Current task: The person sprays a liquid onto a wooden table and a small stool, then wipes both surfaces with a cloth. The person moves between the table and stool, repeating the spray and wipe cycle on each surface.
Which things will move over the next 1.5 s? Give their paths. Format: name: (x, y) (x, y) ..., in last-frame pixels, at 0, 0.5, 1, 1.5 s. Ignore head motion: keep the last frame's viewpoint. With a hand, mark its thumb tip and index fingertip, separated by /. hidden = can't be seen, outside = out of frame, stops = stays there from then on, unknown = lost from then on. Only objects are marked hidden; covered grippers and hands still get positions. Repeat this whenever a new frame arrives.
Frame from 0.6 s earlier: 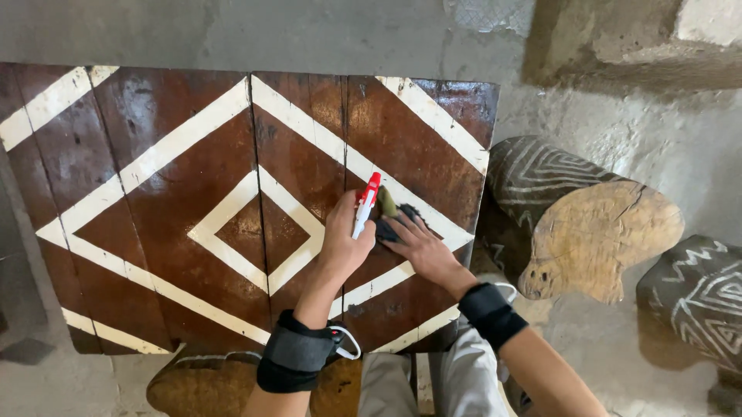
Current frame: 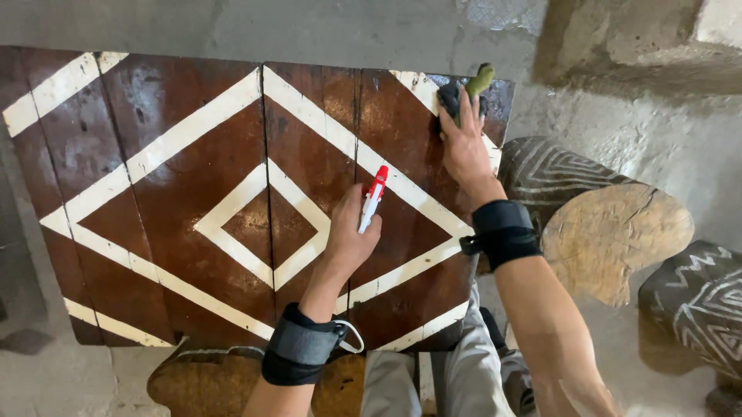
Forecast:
dark gray and green cloth: (464, 97) (401, 191) (479, 118) (379, 159)
left hand: (374, 214)/(360, 183) (374, 208)/(370, 184) (374, 220)/(365, 193) (364, 224)/(361, 198)
right hand: (446, 135)/(438, 103) (407, 230)/(385, 217) (479, 161)/(455, 131) (384, 191)/(359, 173)

